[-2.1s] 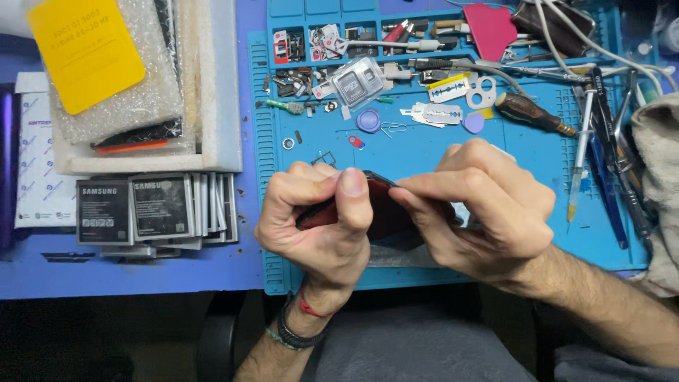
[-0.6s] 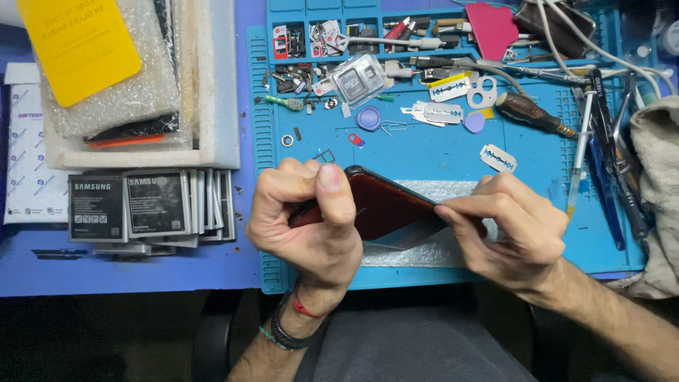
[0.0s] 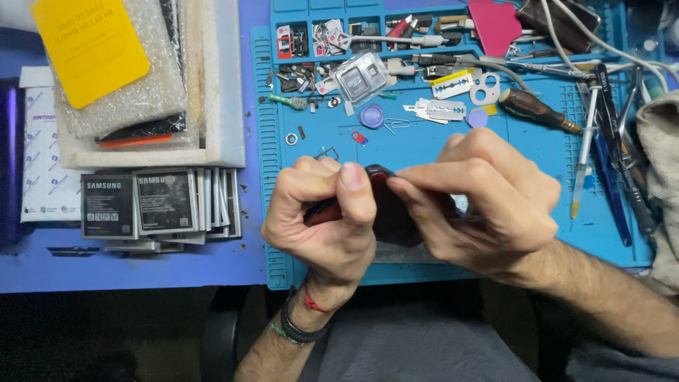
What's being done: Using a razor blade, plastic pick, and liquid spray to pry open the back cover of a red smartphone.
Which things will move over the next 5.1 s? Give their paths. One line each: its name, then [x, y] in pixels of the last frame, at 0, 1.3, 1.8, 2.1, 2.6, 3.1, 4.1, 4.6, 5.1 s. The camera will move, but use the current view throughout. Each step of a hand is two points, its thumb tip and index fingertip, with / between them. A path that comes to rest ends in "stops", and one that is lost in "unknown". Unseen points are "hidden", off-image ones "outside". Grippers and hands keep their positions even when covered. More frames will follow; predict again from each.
thin black plastic pick: [446, 206] [454, 210] hidden hidden hidden [491, 221] [502, 227] [507, 229] hidden
left hand: [352, 167]/[339, 199] [338, 163]/[329, 198] [331, 158]/[325, 198] [340, 160]/[328, 198] [345, 167]/[335, 202] [332, 161]/[323, 201] [337, 170]/[331, 207] [324, 165]/[315, 207] [325, 166]/[319, 203]
right hand: [392, 173]/[411, 170] [411, 183]/[423, 177] [373, 159]/[394, 161] [388, 163]/[407, 165] [377, 168]/[394, 165] [453, 201]/[462, 199] [375, 172]/[388, 167] [464, 210]/[474, 204] [385, 179]/[400, 176]

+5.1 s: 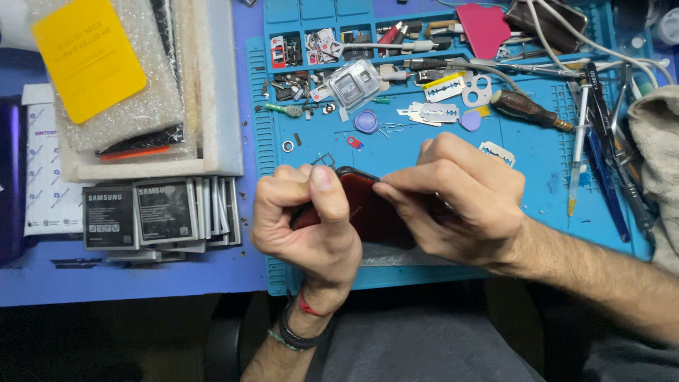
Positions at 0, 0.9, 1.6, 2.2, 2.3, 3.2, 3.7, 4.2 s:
red Samsung smartphone: [371, 210] [382, 207] [375, 210] [375, 214] [379, 210] [373, 207] [372, 217] [393, 211]
left hand: [318, 171]/[314, 207] [323, 170]/[316, 208] [322, 171]/[314, 210] [328, 176]/[323, 209] [328, 174]/[321, 211] [307, 169]/[306, 212] [325, 177]/[320, 213] [341, 182]/[330, 213]
right hand: [377, 181]/[392, 178] [437, 202]/[449, 200] [399, 189]/[412, 186] [361, 177]/[374, 172] [382, 183]/[401, 179] [438, 202]/[450, 198] [360, 175]/[374, 170] [431, 187]/[446, 184]

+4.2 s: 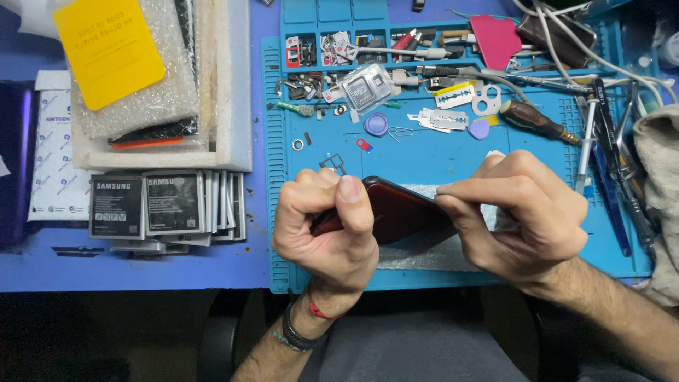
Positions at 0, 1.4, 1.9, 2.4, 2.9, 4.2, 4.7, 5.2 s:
red Samsung smartphone: [397, 212] [437, 225] stops
thin black plastic pick: hidden [484, 174] [475, 158] [477, 162] [478, 165] [468, 119] [431, 150] [437, 149]
clear spray bottle: hidden outside [178, 228] [434, 169] outside outside hidden hidden
left hand: [350, 179]/[337, 211] [291, 238]/[290, 240] [199, 326]/[184, 347] [450, 238]/[364, 156] [456, 169]/[459, 146] [471, 144]/[447, 149] [411, 159]/[402, 150] [408, 142]/[413, 140]
right hand: [438, 189]/[452, 186] [470, 173]/[461, 153] [510, 121]/[512, 116] [572, 239]/[648, 66] outside outside/[619, 77] unknown

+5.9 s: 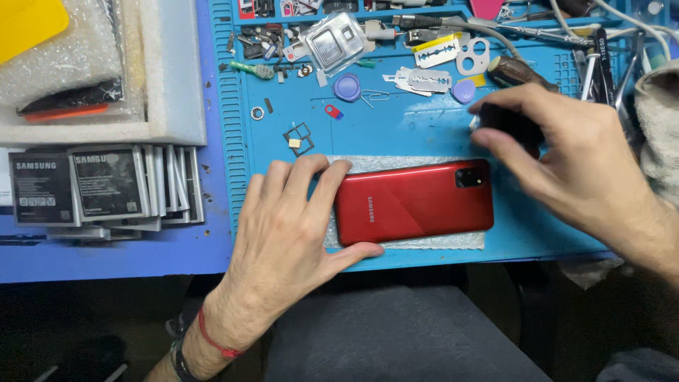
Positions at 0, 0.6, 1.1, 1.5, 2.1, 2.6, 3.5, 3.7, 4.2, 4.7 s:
red Samsung smartphone: [415, 202] [418, 212] [359, 155] [366, 153] [373, 155] [383, 155] [380, 156] [384, 154] [394, 154] [387, 160]
thin black plastic pick: [509, 127] [484, 167] [455, 147] [479, 151] [446, 165] [469, 153] [451, 155] [449, 145] [456, 160] [477, 203]
left hand: [385, 248]/[342, 169] [391, 262]/[328, 167] [315, 80]/[292, 82] [307, 85]/[286, 87] [342, 88]/[318, 87] [343, 80]/[339, 93] [335, 61]/[320, 124] [344, 67]/[328, 128] [352, 81]/[338, 142] [330, 91]/[319, 150]
right hand: [480, 141]/[485, 107] [450, 196]/[434, 179] [408, 177]/[430, 99] [442, 127]/[443, 124] [419, 132]/[431, 133] [427, 135]/[436, 136] [412, 108]/[416, 121] [407, 87]/[409, 102] [414, 116]/[421, 122] [443, 170]/[449, 174]

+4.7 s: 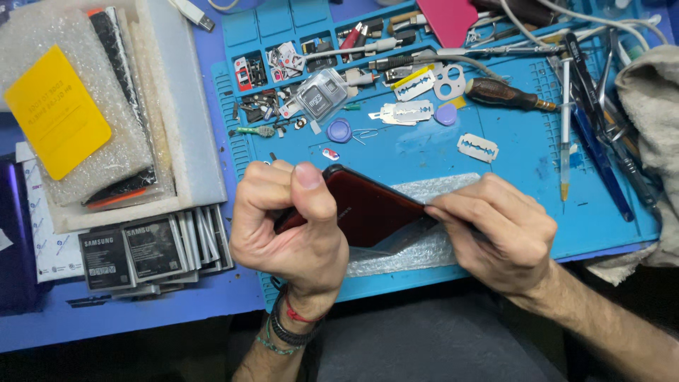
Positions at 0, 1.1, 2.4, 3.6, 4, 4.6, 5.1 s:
red Samsung smartphone: [367, 210] [360, 207] [356, 221] [354, 221] [358, 221] [365, 213] [352, 220]
thin black plastic pick: [467, 225] [462, 191] [420, 206] [420, 205] [434, 211] [481, 226] [429, 209]
left hand: [307, 167]/[307, 213] [300, 153]/[294, 202] [308, 166]/[303, 213] [306, 168]/[301, 216] [310, 171]/[304, 219] [305, 167]/[299, 215] [299, 169]/[293, 220]
right hand: [428, 201]/[434, 205] [421, 173]/[430, 170] [361, 168]/[374, 173] [364, 178]/[376, 179] [375, 181]/[388, 181] [435, 201]/[442, 202] [375, 185]/[388, 185]

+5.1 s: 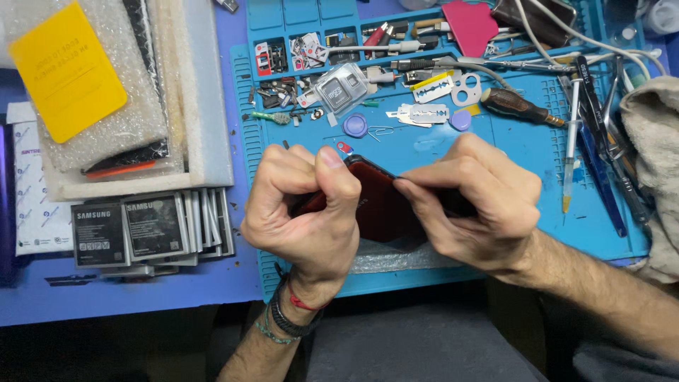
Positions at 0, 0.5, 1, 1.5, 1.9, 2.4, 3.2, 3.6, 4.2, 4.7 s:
thin black plastic pick: [454, 201] [465, 206] [461, 208] [450, 200] [437, 192] [438, 191] [448, 202] [439, 202] [493, 228] [439, 190]
right hand: [401, 173]/[413, 174] [412, 181]/[422, 179] [412, 180]/[419, 178] [400, 170]/[409, 174] [384, 156]/[397, 163] [385, 160]/[400, 161] [390, 168]/[405, 166] [384, 169]/[396, 163] [452, 204]/[459, 202] [386, 163]/[398, 161]

